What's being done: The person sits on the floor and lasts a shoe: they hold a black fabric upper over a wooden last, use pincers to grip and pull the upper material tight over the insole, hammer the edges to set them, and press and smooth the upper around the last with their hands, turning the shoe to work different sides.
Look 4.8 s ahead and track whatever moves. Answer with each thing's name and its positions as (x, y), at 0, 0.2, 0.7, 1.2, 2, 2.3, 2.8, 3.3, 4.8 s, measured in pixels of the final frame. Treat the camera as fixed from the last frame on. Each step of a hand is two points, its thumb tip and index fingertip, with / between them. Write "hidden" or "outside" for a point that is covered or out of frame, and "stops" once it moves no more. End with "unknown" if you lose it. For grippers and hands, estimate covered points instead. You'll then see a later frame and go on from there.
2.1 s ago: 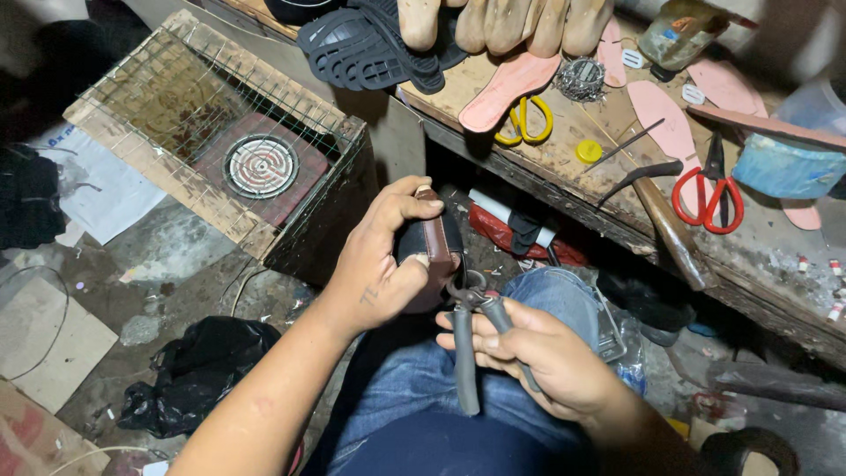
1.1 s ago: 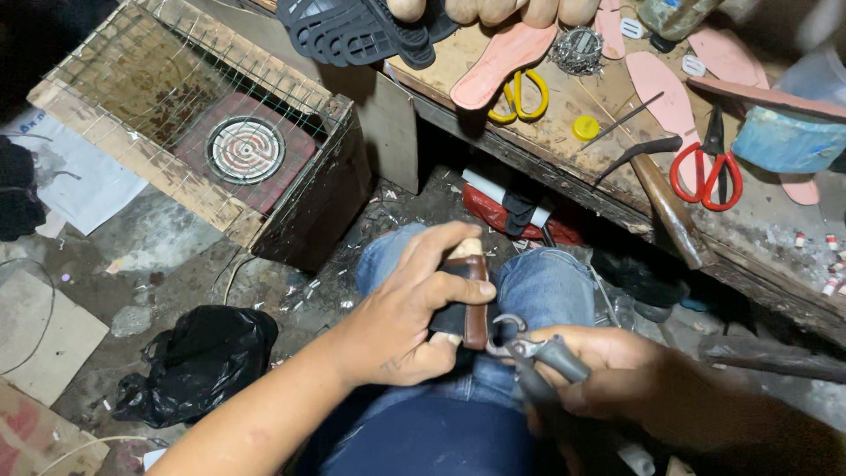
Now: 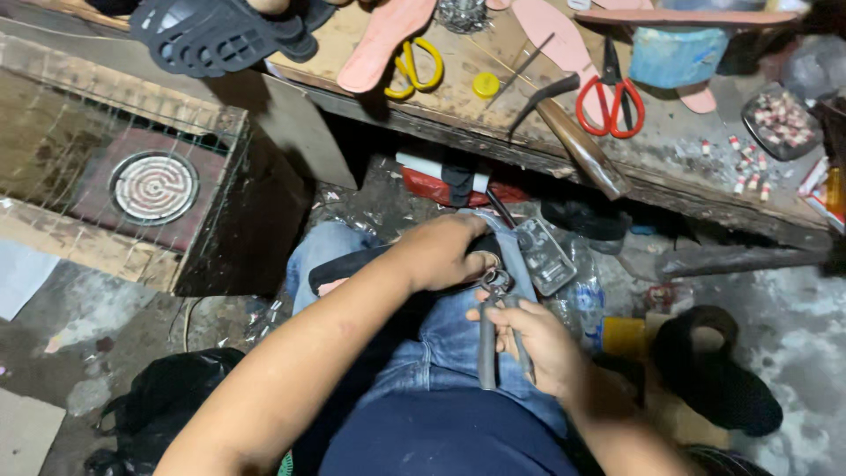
black shoe upper on wooden last: (397, 260) (408, 256) (415, 267) (435, 271) (425, 276) (435, 282) (413, 234) (447, 246) (374, 305)
metal pincers with grey handles: (500, 320) (506, 331) (520, 325) (535, 344) (486, 346) (512, 342) (477, 286) (503, 295) (515, 350)
left hand: (491, 263)/(485, 232) (493, 265)/(491, 248) (491, 285)/(494, 258) (511, 305)/(522, 274) (428, 309)/(420, 221) (439, 310)/(428, 229) (427, 263)/(398, 177) (452, 278)/(433, 195) (342, 233)/(345, 198)
right hand: (494, 307)/(476, 296) (507, 322)/(487, 309) (523, 313)/(501, 312) (521, 355)/(515, 343) (491, 369)/(462, 330) (501, 364)/(484, 326) (466, 302)/(471, 264) (475, 296)/(493, 274) (502, 354)/(500, 323)

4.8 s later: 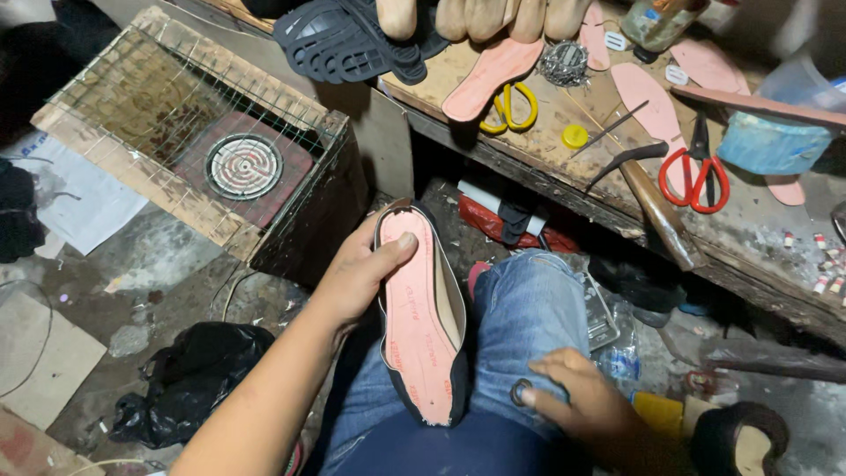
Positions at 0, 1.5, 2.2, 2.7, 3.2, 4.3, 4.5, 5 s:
black shoe upper on wooden last: (420, 315) (468, 361) (465, 385) (448, 325) (434, 316) (420, 326) (413, 333) (403, 316)
left hand: (409, 240)/(415, 208) (465, 382)/(472, 333) (448, 334)/(449, 339) (426, 268)/(437, 272) (405, 258)/(413, 265) (397, 247)/(405, 275) (384, 251)/(396, 273) (358, 232)/(365, 265)
right hand: (527, 396)/(531, 364) (512, 378)/(489, 304) (506, 331)/(490, 337) (503, 285)/(494, 277) (498, 280)/(486, 251) (416, 338)/(415, 270) (407, 324)/(405, 287) (402, 385)/(425, 297)

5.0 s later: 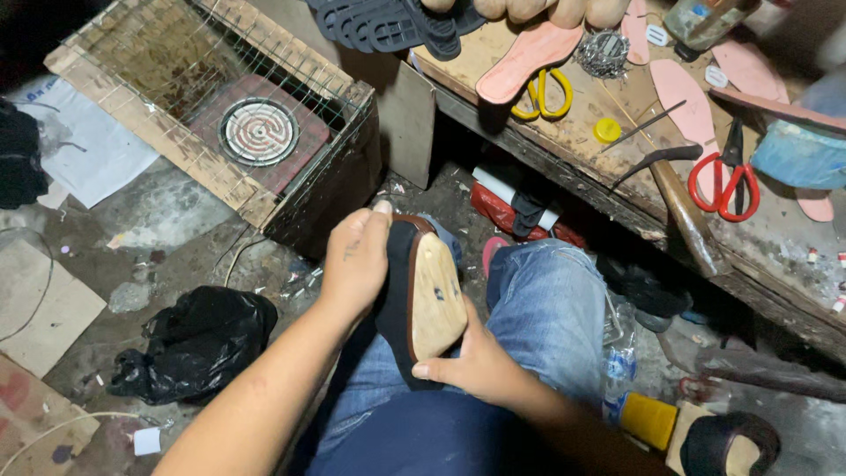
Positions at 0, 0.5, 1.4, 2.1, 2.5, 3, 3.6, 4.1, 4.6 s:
black shoe upper on wooden last: (423, 299) (457, 273) (493, 266) (481, 273) (486, 260) (495, 269) (493, 217) (425, 210) (161, 173)
metal pincers with grey handles: (551, 399) (551, 399) (551, 399) (552, 386) (549, 377) stops
left hand: (385, 209)/(388, 244) (381, 229)/(382, 238) (446, 264)/(444, 239) (431, 283)/(432, 252) (418, 247)/(427, 235) (437, 244)/(445, 235) (409, 255)/(391, 184) (417, 315)/(430, 295) (207, 266)/(208, 247)
right hand: (416, 368)/(444, 282) (541, 253)/(504, 262) (545, 328)/(557, 300) (531, 405)/(549, 398) (533, 339)/(549, 300) (507, 320)/(515, 306) (530, 314)/(495, 296) (454, 329)/(429, 278) (550, 313)/(552, 290)

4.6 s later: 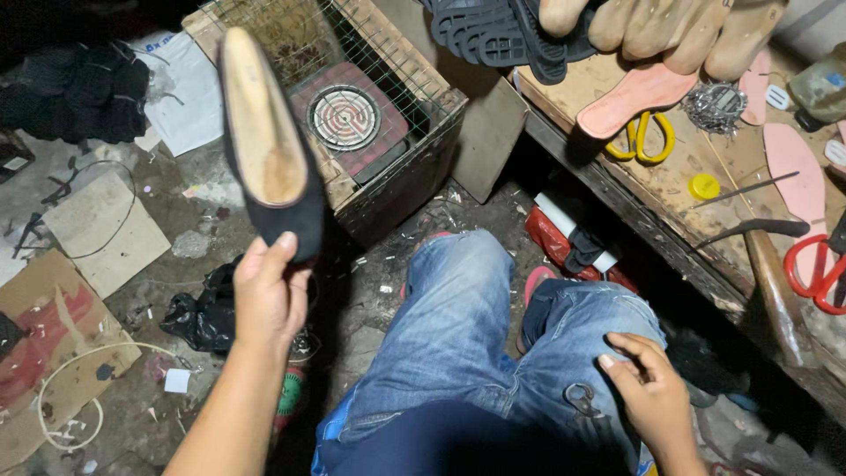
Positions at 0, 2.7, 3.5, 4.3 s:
black shoe upper on wooden last: (271, 145) (338, 87) (336, 118) (279, 149)
metal pincers with grey handles: (595, 415) hidden (595, 381) (601, 382)
left hand: (290, 239)/(293, 222) (332, 124)/(329, 123) (328, 162)/(336, 155) (294, 180)/(298, 176)
right hand: (603, 362)/(609, 338) (579, 412)/(599, 395) (578, 389)/(598, 374) (586, 386)/(607, 362)

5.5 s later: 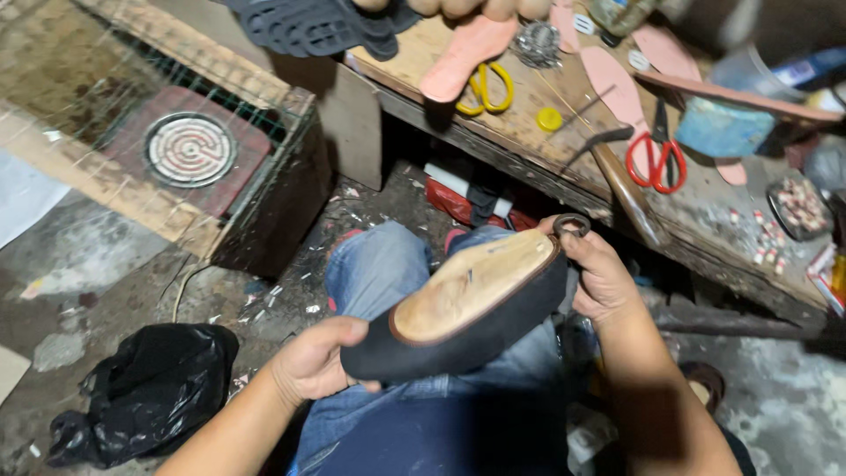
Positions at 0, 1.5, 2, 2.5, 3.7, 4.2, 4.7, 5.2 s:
black shoe upper on wooden last: (463, 304) (467, 278) (470, 272) (467, 274) (468, 268) (452, 267) (445, 268) (441, 267)
metal pincers with grey handles: (576, 241) (529, 311) (523, 310) (527, 309) (516, 293) (517, 327) (473, 340) (478, 333)
left hand: (357, 327)/(392, 344) (490, 298)/(499, 259) (492, 292)/(495, 257) (489, 293)/(492, 257) (500, 279)/(483, 235) (436, 293)/(432, 248) (431, 305)/(436, 261) (426, 278)/(426, 245)
right hand: (565, 234)/(544, 225) (520, 326)/(530, 307) (524, 330)/(529, 320) (524, 335)/(532, 317) (516, 305)/(524, 291) (508, 332)/(491, 306) (462, 341)/(441, 325) (471, 341)/(454, 316)

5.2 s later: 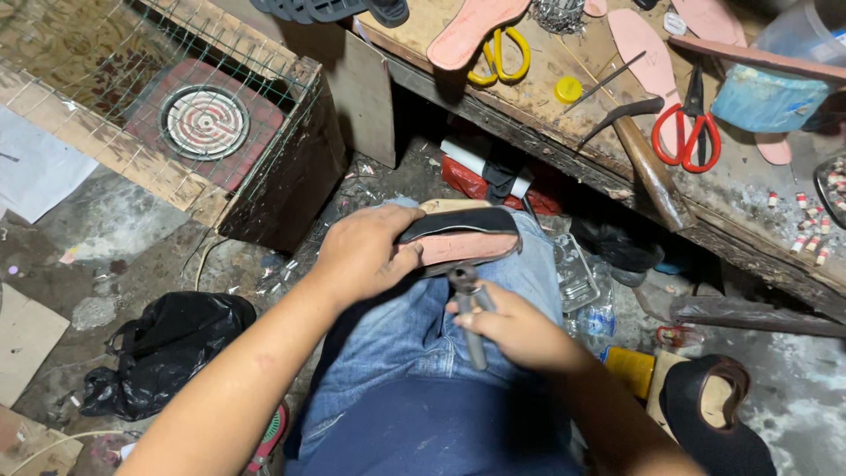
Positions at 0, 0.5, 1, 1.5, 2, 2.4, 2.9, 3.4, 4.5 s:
black shoe upper on wooden last: (434, 238) (428, 235) (437, 240) (437, 240) (437, 236) (436, 237) (464, 250) (463, 256) (450, 256)
metal pincers with grey handles: (472, 309) (520, 279) (516, 276) (497, 273) (500, 281) (497, 260) (518, 363) stops
hammer with wooden handle: (649, 161) (649, 161) (649, 161) (649, 161) (649, 161) (649, 161) (648, 157) (610, 225) (679, 147)
left hand: (417, 249)/(420, 215) (466, 249)/(468, 214) (473, 263)/(478, 223) (474, 256)/(469, 215) (488, 245)/(461, 236) (478, 252)/(465, 221) (465, 248)/(465, 220) (467, 259)/(466, 231) (420, 266)/(415, 235)
right hand: (466, 318)/(450, 292) (517, 291)/(508, 274) (517, 294)/(522, 267) (501, 302)/(513, 291) (514, 304)/(514, 290) (492, 275)/(507, 256) (613, 221)/(645, 192) (593, 260)/(594, 245) (672, 179)/(701, 152)

